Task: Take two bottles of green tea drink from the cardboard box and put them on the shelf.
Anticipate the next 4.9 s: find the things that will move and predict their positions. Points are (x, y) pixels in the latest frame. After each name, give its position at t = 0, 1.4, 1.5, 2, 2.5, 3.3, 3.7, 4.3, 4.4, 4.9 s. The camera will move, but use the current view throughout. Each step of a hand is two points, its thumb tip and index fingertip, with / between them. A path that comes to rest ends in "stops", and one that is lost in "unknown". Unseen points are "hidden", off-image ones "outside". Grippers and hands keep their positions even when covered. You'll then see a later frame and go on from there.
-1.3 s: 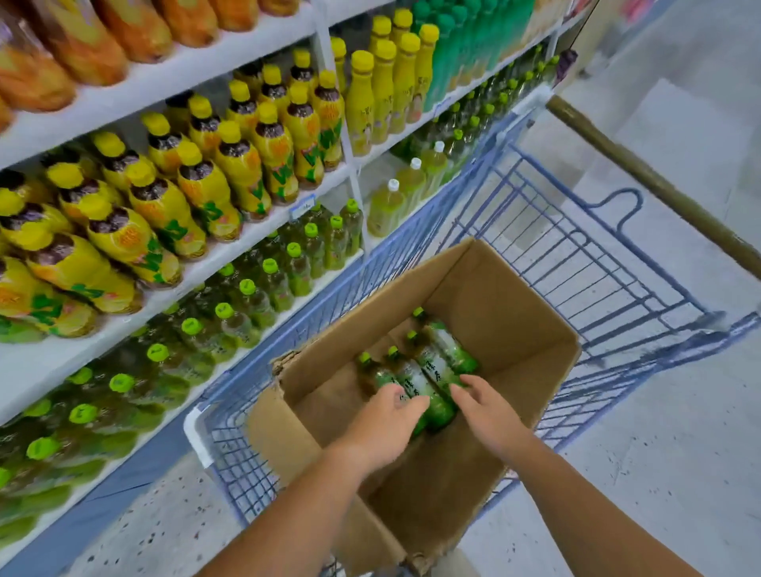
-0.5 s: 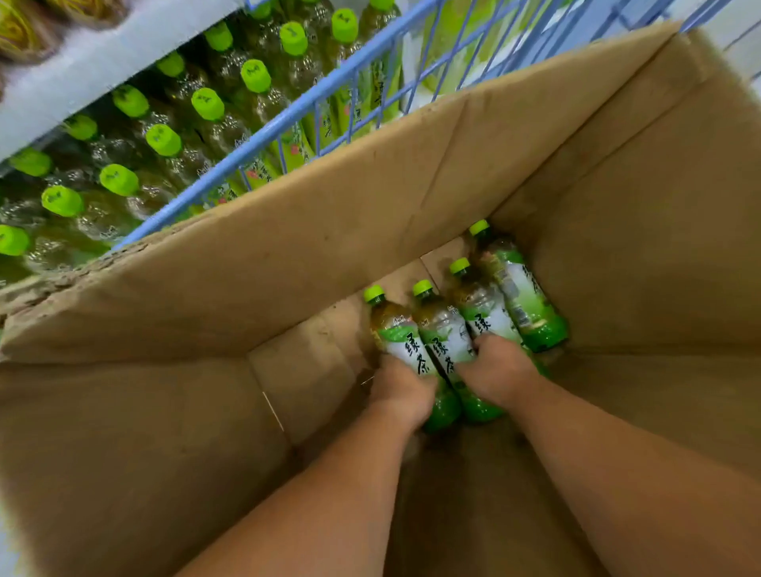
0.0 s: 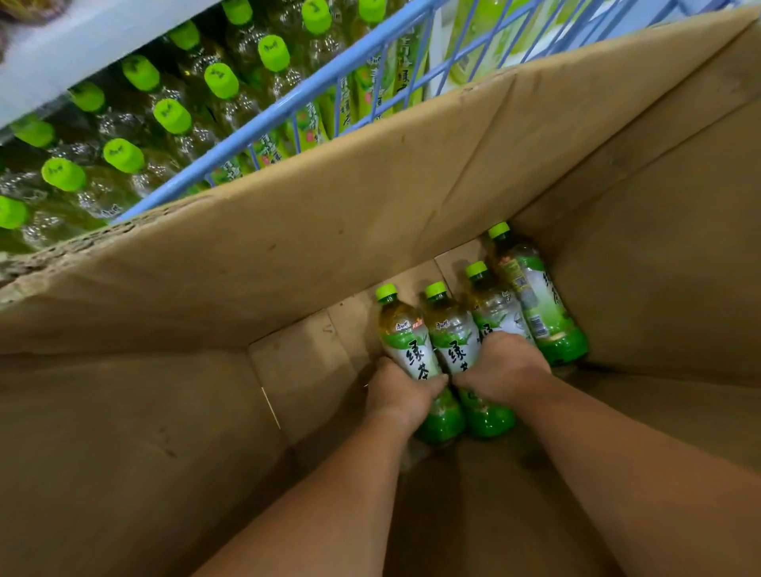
green tea bottle: (413, 357) hidden hidden hidden hidden hidden outside outside outside outside
green tea bottle: (461, 355) hidden hidden hidden hidden hidden outside outside outside outside
right hand: (448, 379)/(478, 365) outside/(699, 532) unknown

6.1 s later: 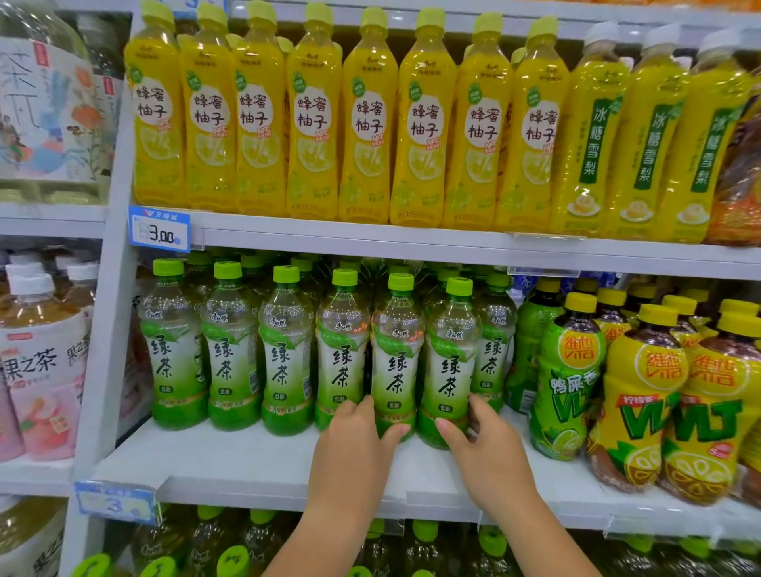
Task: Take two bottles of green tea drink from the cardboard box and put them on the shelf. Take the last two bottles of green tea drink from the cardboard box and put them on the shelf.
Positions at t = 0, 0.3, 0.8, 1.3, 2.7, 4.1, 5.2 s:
left hand: (409, 412)/(370, 380) (409, 414)/(366, 378) (400, 412)/(372, 391) (404, 428)/(370, 396) (675, 219)/(541, 341) unknown
right hand: (437, 419)/(447, 392) (437, 416)/(449, 390) (437, 415)/(450, 393) (451, 424)/(465, 411) outside unknown

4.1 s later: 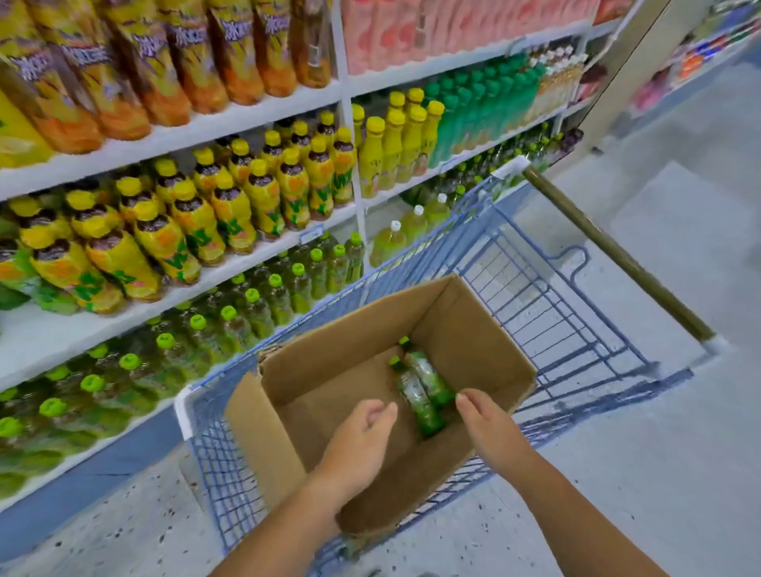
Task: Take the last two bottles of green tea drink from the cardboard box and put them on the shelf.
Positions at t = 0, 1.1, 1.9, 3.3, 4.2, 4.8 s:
green tea bottle: (417, 396) (412, 393) (384, 411) (202, 533) outside outside
green tea bottle: (427, 372) (424, 370) (415, 378) (332, 445) outside outside
left hand: (394, 399)/(389, 402) (424, 400)/(412, 395) (402, 413)/(385, 413) (239, 545)/(174, 517) outside outside
right hand: (459, 391)/(455, 391) (422, 381)/(431, 377) (406, 393)/(411, 393) (316, 477)/(316, 452) outside outside

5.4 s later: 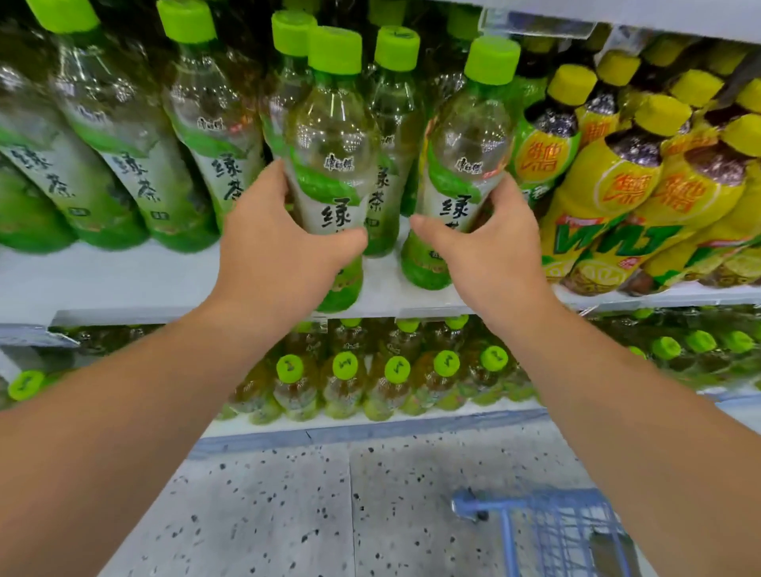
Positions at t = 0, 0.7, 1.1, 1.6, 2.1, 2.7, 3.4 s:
green tea bottle: (333, 178) (347, 192) (347, 195) (349, 193) (350, 192) (29, 196) outside
left hand: (367, 229)/(342, 179) (379, 253)/(351, 207) (373, 258)/(353, 216) (373, 260)/(351, 220) (374, 267)/(352, 223) (69, 283)/(22, 219) outside
right hand: (411, 215)/(447, 173) (416, 254)/(441, 237) (418, 237)/(449, 234) (418, 231)/(432, 259) (393, 242)/(400, 216) (4, 276)/(2, 203) outside

